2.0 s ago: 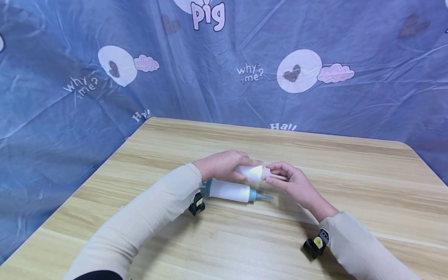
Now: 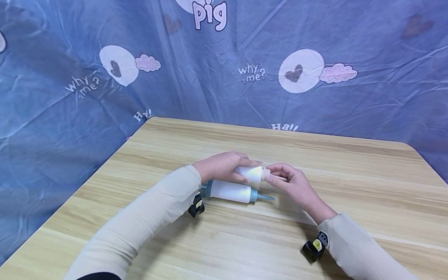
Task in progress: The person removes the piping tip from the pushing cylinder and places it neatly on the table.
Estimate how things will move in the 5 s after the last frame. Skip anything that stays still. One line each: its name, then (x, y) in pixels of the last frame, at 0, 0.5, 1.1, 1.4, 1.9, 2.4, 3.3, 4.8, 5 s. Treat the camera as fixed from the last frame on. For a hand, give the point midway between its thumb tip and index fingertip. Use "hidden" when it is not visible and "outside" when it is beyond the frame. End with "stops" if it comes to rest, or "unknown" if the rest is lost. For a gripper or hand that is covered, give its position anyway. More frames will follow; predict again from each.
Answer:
white piping cylinder with pink end: (245, 173) (244, 174) (245, 174) (246, 173) (243, 171) (236, 170) (233, 173) (220, 167) (220, 167)
left hand: (260, 175) (260, 176) (261, 175) (261, 175) (258, 172) (249, 172) (245, 174) (271, 178) (271, 179)

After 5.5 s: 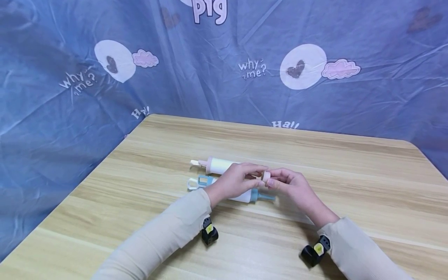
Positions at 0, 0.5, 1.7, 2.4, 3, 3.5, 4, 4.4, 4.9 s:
long pink piping tip: hidden hidden (270, 178) (268, 179) (258, 178) (256, 178) (257, 177) (257, 177) (261, 178)

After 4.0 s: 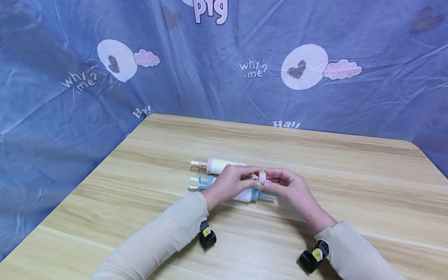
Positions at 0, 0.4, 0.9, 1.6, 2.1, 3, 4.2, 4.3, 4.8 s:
pink screw collar ring: (262, 177) (263, 178) (267, 178) (292, 176) (310, 176) (312, 183) stops
long pink piping tip: (256, 177) (256, 178) (260, 178) (273, 173) (286, 173) (296, 182) (295, 181) (296, 182) (288, 181)
left hand: (267, 178) (268, 179) (271, 180) (277, 172) (290, 173) (301, 181) (299, 183) (301, 180) (277, 171)
right hand: (269, 180) (270, 180) (272, 181) (299, 177) (317, 175) (316, 181) (317, 180) (318, 178) (314, 170)

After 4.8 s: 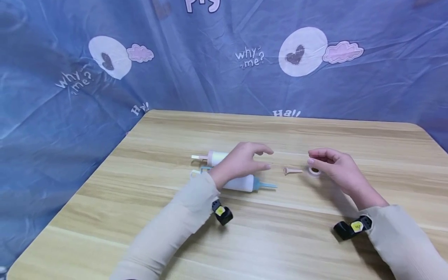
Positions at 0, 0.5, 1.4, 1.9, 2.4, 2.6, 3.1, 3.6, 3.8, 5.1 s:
white piping cylinder with blue nozzle: (238, 184) (235, 180) (239, 182) (238, 181) (243, 174) (244, 174) (246, 173) (243, 177) (242, 177) (249, 175)
left hand: (278, 160) (251, 179) (251, 184) (250, 183) (253, 178) (255, 178) unknown
right hand: (316, 158) (293, 160) (293, 162) (290, 162) (283, 164) (277, 168) (271, 174) (267, 179) (267, 179) (270, 177)

